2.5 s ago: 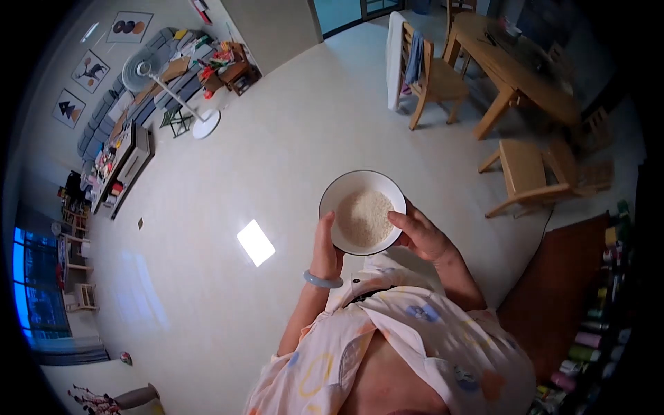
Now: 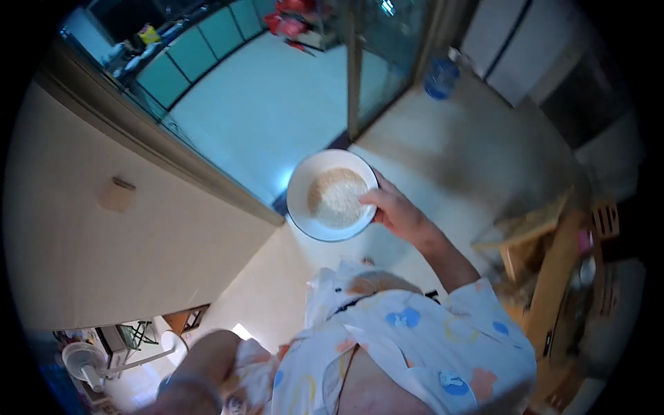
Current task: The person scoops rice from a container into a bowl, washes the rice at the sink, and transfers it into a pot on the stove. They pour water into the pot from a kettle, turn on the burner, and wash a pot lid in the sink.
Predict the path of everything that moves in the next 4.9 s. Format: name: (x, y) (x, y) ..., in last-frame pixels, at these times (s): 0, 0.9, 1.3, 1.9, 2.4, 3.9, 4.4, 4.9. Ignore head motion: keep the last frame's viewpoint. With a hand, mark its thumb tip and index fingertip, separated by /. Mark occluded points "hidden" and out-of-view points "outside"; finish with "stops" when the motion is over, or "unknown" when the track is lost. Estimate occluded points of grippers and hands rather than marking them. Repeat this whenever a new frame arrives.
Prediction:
white bowl with dark rim: hidden (242, 41) (204, 27) (196, 17) (187, 15) (172, 22) stops

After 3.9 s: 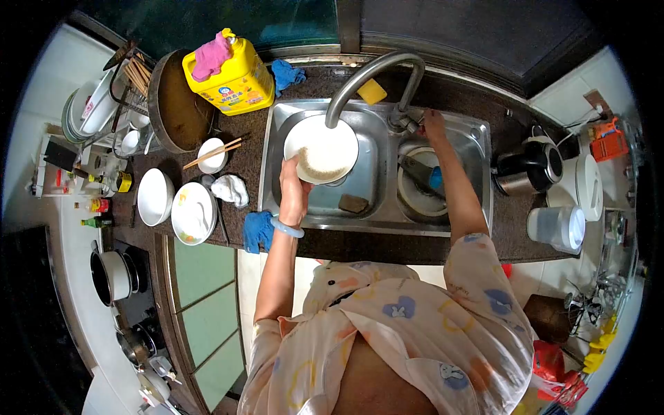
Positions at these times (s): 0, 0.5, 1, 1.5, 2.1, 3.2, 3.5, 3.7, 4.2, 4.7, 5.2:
white bowl with dark rim: (321, 149) (328, 141) (324, 140) (324, 144) (324, 170) (317, 181) (313, 183) (310, 182) (306, 185) (304, 186) (299, 188)
left hand: (293, 156)/(305, 151) (301, 148)/(311, 143) (299, 148)/(309, 142) (298, 151)/(306, 145) (297, 180)/(306, 173) (289, 188)/(299, 180) (285, 190)/(295, 181) (285, 189)/(293, 180) (281, 193)/(287, 183) (279, 197)/(285, 186) (276, 198)/(281, 186)
right hand: (424, 106)/(421, 112) (428, 117)/(426, 120) (424, 120)/(424, 122) (410, 111)/(423, 114) (313, 185)/(307, 172) (313, 181)/(301, 173) (325, 202)/(317, 205) (314, 184)/(306, 175) (321, 196)/(317, 196) (309, 190)/(292, 182) (312, 188)/(302, 180)

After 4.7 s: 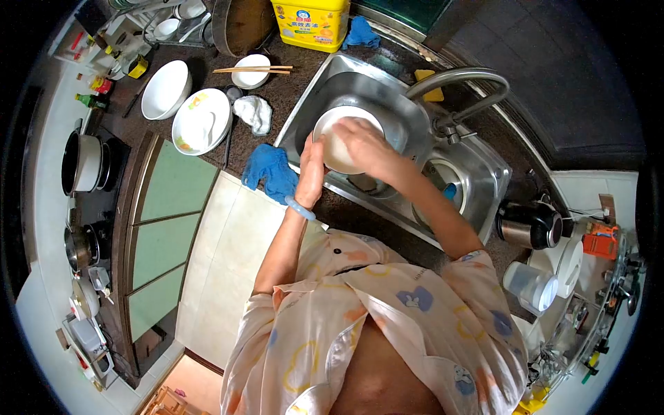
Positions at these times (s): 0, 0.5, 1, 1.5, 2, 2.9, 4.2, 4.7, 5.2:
white bowl with dark rim: (348, 140) (343, 140) (335, 143) (271, 143) (168, 139) (150, 97) (149, 86) stops
left hand: (319, 138)/(325, 131) (318, 138)/(323, 129) (308, 143)/(313, 135) (241, 150)/(253, 142) (148, 147)/(162, 138) (133, 106)/(146, 102) (132, 94)/(144, 91) (127, 93)/(133, 86) (124, 88)/(127, 81)
right hand: (352, 146)/(338, 130) (356, 145)/(348, 133) (335, 150)/(331, 143) (273, 168)/(266, 159) (164, 137)/(159, 133) (139, 89)/(131, 89) (165, 67)/(166, 70) (171, 73)/(168, 74) (174, 75)/(173, 73)

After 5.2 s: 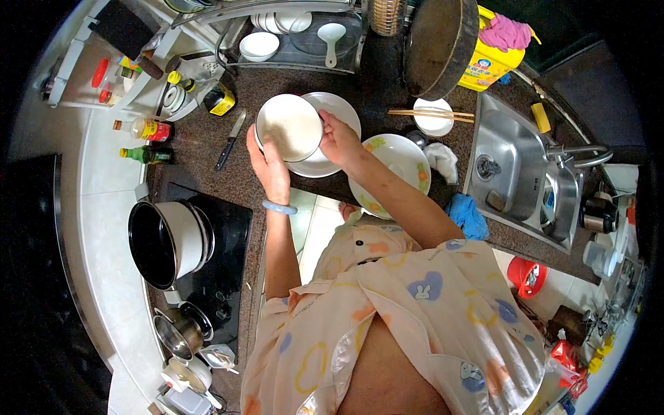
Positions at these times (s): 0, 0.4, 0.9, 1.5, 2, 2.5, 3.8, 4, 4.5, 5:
white bowl with dark rim: (288, 128) (287, 128) (286, 126) (286, 128) (285, 127) (287, 128) (287, 133) (286, 134) (284, 134) (273, 136)
left hand: (268, 137)/(257, 124) (265, 135)/(255, 123) (264, 133)/(252, 122) (262, 134)/(252, 122) (264, 133)/(252, 120) (269, 131)/(253, 120) (269, 135)/(252, 123) (268, 138)/(253, 125) (261, 142)/(251, 130) (252, 150)/(258, 140)
right hand: (325, 113)/(317, 110) (322, 120)/(316, 112) (319, 116)/(310, 110) (316, 123)/(306, 118) (314, 123)/(302, 119) (313, 124)/(303, 114) (308, 133)/(299, 122) (311, 130)/(302, 120) (310, 133)/(304, 130) (267, 113)/(258, 109)

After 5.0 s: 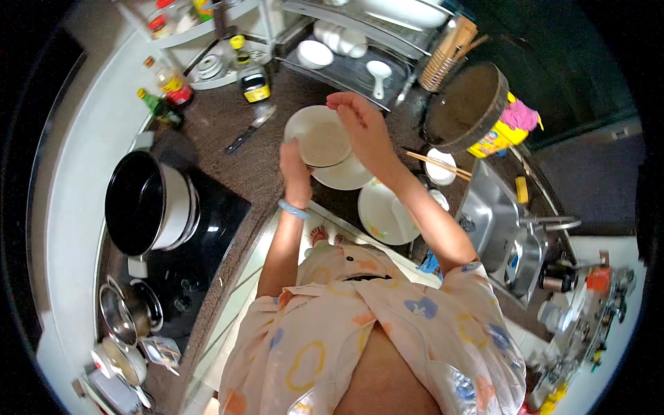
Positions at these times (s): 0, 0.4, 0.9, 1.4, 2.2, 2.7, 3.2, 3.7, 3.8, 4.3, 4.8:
white bowl with dark rim: (317, 137) (286, 163) (132, 212) (108, 218) (109, 202) (102, 204) (97, 213) (92, 211) (86, 213) (89, 213) (93, 204)
left hand: (295, 141)/(299, 135) (261, 176)/(265, 163) (109, 232)/(106, 217) (95, 220)/(89, 208) (99, 207)/(89, 196) (91, 209)/(82, 199) (88, 216)/(79, 208) (81, 217)/(75, 211) (73, 225)/(72, 219) (70, 235)/(81, 216) (71, 220)/(75, 204)
right hand: (345, 111)/(334, 104) (292, 160)/(272, 153) (139, 194)/(127, 196) (114, 209)/(101, 207) (121, 198)/(118, 196) (100, 211)/(98, 204) (111, 207)/(108, 208) (120, 214)/(122, 213) (111, 208)/(113, 206) (81, 211)/(82, 208) (99, 217)/(102, 217)

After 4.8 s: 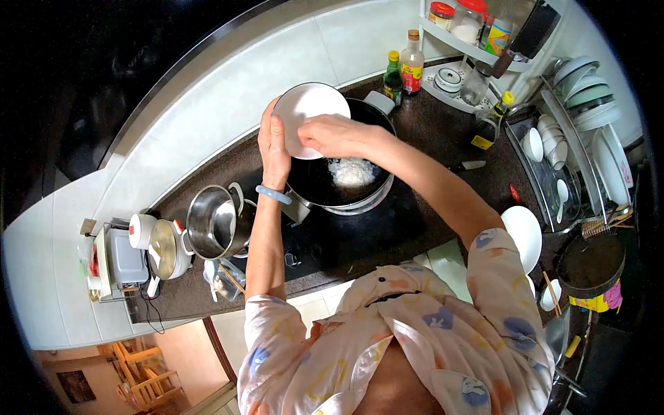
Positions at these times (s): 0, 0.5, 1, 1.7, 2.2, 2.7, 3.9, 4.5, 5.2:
white bowl with dark rim: (311, 120) (308, 121) (313, 115) (280, 123) (303, 126) (308, 121) (247, 131) (285, 113) (473, 188)
left hand: (274, 114)/(278, 100) (277, 114)/(277, 100) (290, 114)/(281, 99) (246, 127)/(251, 117) (264, 125)/(269, 110) (286, 122)/(274, 106) (215, 152)/(229, 133) (242, 124)/(265, 105) (460, 174)/(460, 181)
right hand: (304, 138)/(304, 138) (320, 126)/(307, 126) (301, 131)/(299, 130) (312, 129)/(314, 130) (308, 144)/(300, 146) (310, 144)/(306, 148) (315, 135)/(313, 131) (348, 157)/(340, 148) (484, 348)/(486, 342)

